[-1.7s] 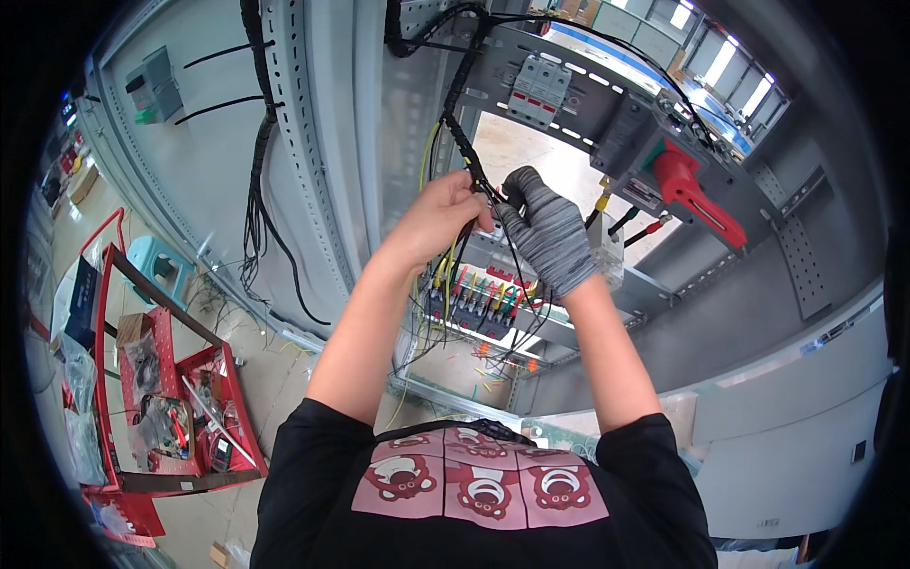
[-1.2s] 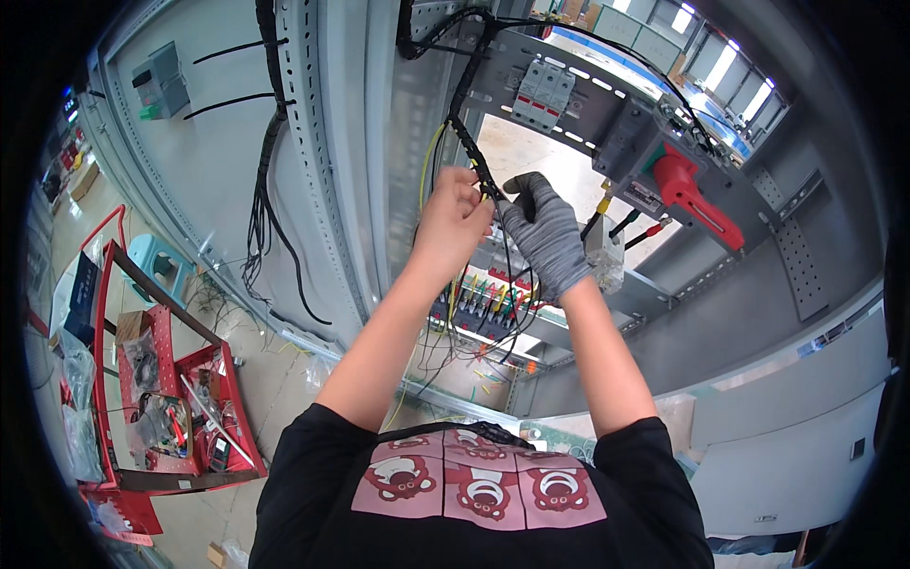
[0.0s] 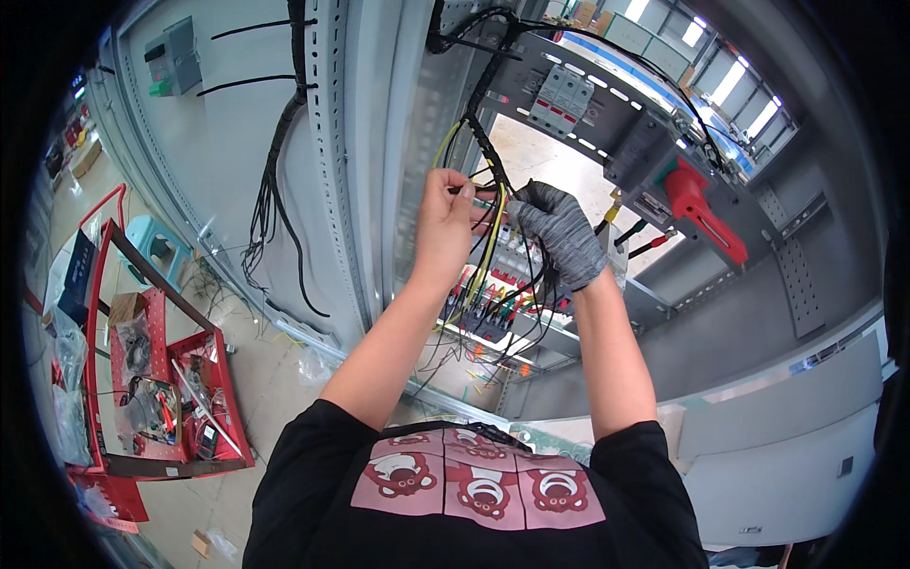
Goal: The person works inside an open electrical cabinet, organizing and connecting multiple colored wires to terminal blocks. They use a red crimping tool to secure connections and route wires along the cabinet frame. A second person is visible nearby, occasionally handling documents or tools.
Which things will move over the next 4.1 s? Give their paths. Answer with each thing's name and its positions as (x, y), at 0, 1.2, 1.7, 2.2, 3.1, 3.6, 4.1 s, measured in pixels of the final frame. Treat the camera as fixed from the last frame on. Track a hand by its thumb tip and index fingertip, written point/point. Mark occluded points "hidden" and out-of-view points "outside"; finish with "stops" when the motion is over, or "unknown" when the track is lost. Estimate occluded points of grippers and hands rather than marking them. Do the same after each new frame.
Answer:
black and yellow wire bundle with spiral wrap: (505, 191) (503, 191) (519, 185) (526, 196) (541, 202) stops
left hand: (469, 184)/(469, 181) (480, 192)/(474, 188) (537, 224)/(536, 223) (476, 229)/(480, 217) (474, 238)/(487, 209) (453, 288)/(457, 232) (449, 289)/(459, 251)
right hand: (512, 206)/(510, 206) (514, 208)/(513, 208) (532, 189)/(531, 201) (532, 204)/(531, 205) (551, 197)/(545, 203) (552, 199)/(552, 207) (553, 198)/(553, 207)

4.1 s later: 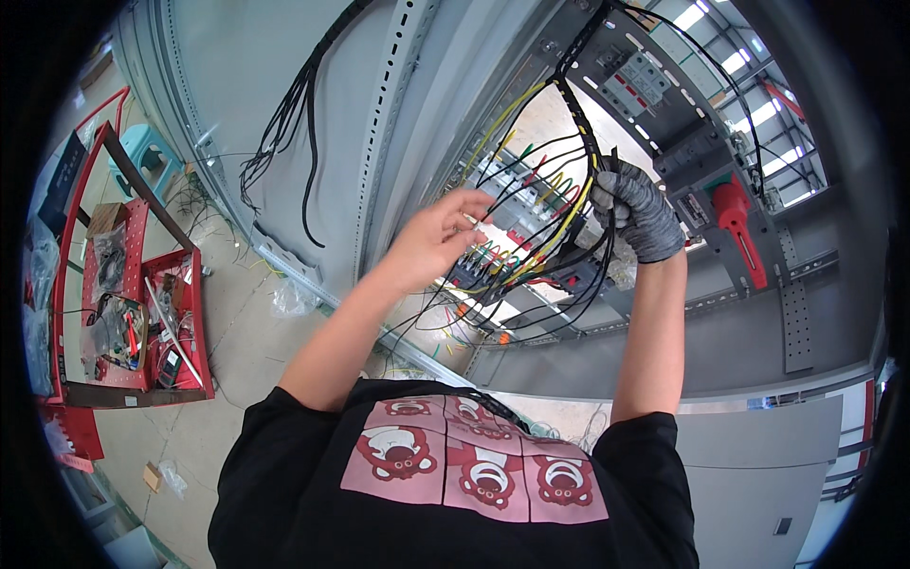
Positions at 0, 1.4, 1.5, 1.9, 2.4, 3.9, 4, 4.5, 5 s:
black and yellow wire bundle with spiral wrap: (593, 174) (591, 175) (589, 174) (584, 168) (582, 161) (570, 163) (572, 158) (577, 155) (568, 157)
left hand: (472, 240)/(491, 202) (589, 199)/(585, 162) (572, 194)/(573, 152) (575, 182)/(569, 176) (561, 177)/(571, 161) (556, 175)/(541, 181) (566, 173)/(549, 176) (595, 178)/(582, 174) (571, 162)/(574, 161)
right hand: (605, 174)/(600, 182) (605, 170)/(591, 176) (601, 173)/(589, 180) (588, 170)/(580, 180) (581, 176)/(578, 175) (571, 169)/(581, 156) (573, 172)/(583, 152) (578, 179)/(580, 156) (582, 162)/(571, 167)

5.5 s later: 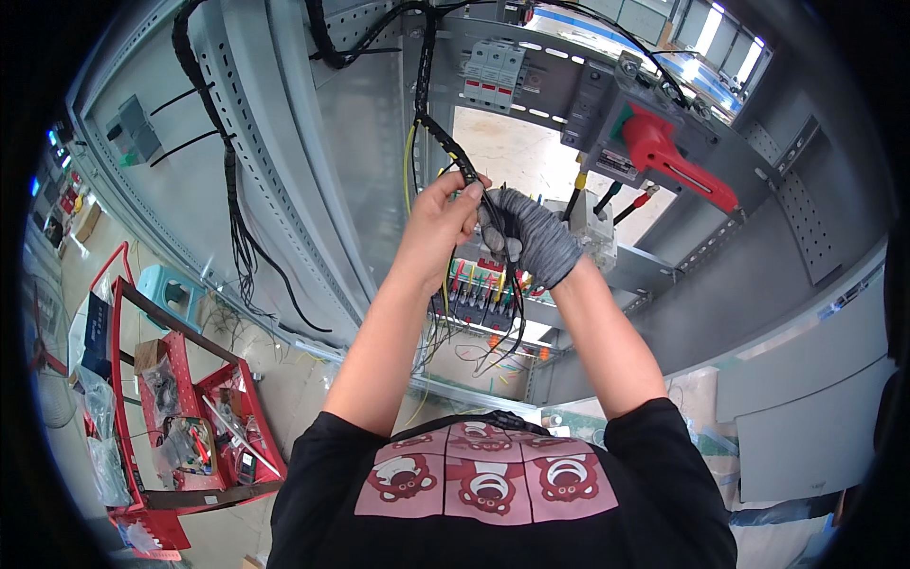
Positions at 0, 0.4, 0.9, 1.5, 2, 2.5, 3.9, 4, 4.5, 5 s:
black and yellow wire bundle with spiral wrap: (476, 185) (476, 190) (473, 189) (495, 188) (543, 160) (526, 175) (512, 148) (503, 139) (508, 134) (500, 174)
left hand: (479, 188)/(488, 192) (480, 186)/(481, 201) (484, 191)/(485, 197) (504, 188)/(507, 190) (539, 153)/(543, 149) (532, 174)/(534, 174) (516, 145)/(519, 157) (506, 135)/(509, 147) (510, 129)/(518, 141) (505, 173)/(506, 191)
right hand: (494, 188)/(479, 207) (498, 210)/(502, 204) (493, 203)/(497, 195) (513, 216)/(527, 200) (595, 225)/(598, 216) (538, 194)/(545, 178) (541, 187)/(546, 170) (533, 173)/(538, 162) (543, 168)/(546, 158) (520, 196)/(518, 179)

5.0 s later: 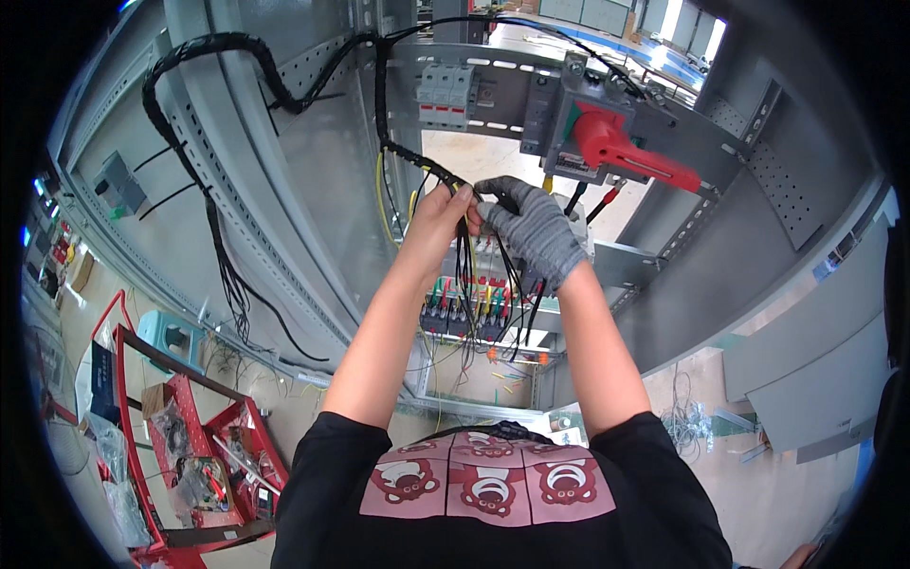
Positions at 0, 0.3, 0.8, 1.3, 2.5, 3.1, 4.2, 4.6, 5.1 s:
black and yellow wire bundle with spiral wrap: (466, 191) (456, 190) (460, 201) (452, 195) (434, 206) (434, 214) (447, 243) (436, 205) (447, 198)
left hand: (471, 189)/(475, 206) (448, 197)/(457, 203) (446, 196)/(460, 200) (436, 214)/(452, 207) (454, 363)/(461, 363) (475, 358)/(487, 363) (491, 385)/(501, 384) (468, 355)/(452, 335) (453, 194)/(459, 203)
right hand: (488, 209)/(486, 192) (471, 209)/(474, 192) (475, 201)/(468, 205) (458, 201)/(457, 203) (440, 214)/(438, 216) (440, 203)/(439, 211) (451, 204)/(441, 215) (447, 213)/(444, 219) (460, 202)/(451, 212)

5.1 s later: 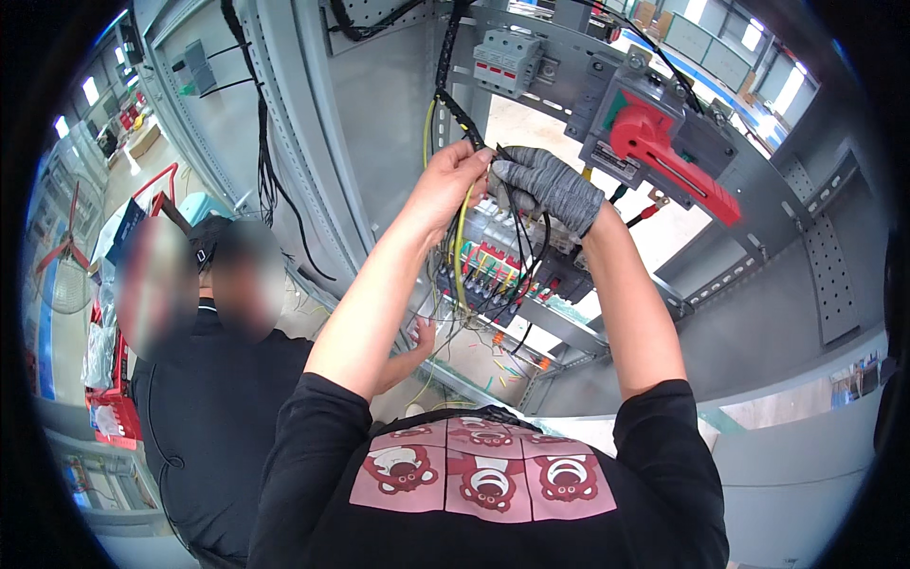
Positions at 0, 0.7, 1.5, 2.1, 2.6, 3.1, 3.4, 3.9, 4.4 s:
black and yellow wire bundle with spiral wrap: (485, 156) (492, 160) (488, 159) (492, 165) (489, 166) (483, 162) (485, 161) (486, 166) (474, 174)
left hand: (491, 153)/(495, 165) (489, 160)/(491, 164) (493, 157)/(488, 174) (490, 167)/(492, 173) (490, 166)/(491, 173) (486, 163)/(486, 170) (489, 163)/(490, 175) (488, 164)/(487, 174) (472, 216)/(461, 203)
right hand: (496, 163)/(487, 172) (510, 174)/(515, 164) (513, 173)/(518, 171) (506, 181)/(517, 175) (511, 180)/(517, 173) (508, 175)/(506, 163) (509, 183)/(511, 173) (489, 182)/(497, 189) (475, 181)/(476, 189)

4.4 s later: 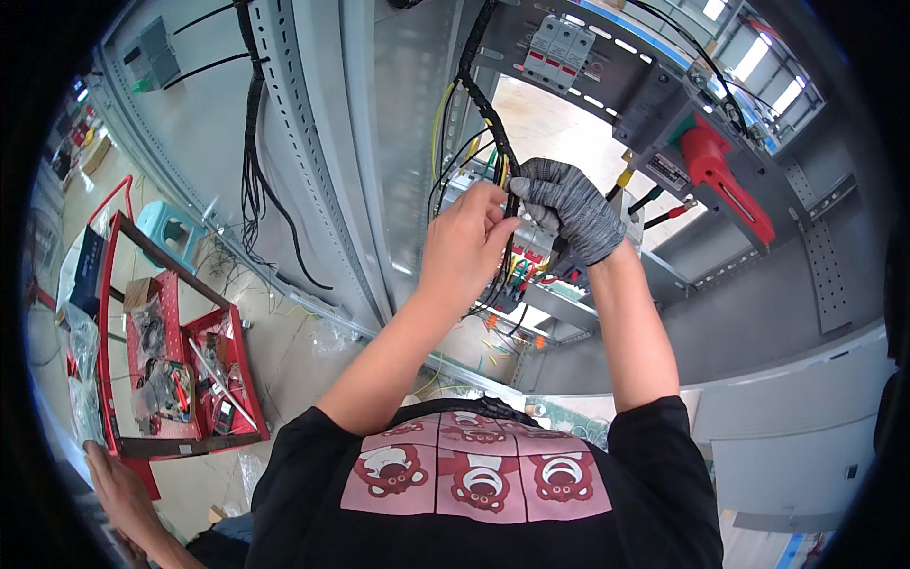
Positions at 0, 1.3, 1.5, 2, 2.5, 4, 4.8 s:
left hand: (510, 220)/(498, 206) (512, 162)/(505, 154) (512, 168)/(507, 152) (511, 182)/(504, 156) (517, 179)/(512, 161) (522, 185)/(506, 158) (513, 228)/(498, 210)
right hand: (515, 182)/(513, 190) (520, 190)/(524, 192) (523, 190)/(519, 191) (517, 198)/(515, 197) (520, 201)/(520, 206) (518, 211)/(516, 207) (518, 193)/(504, 190)

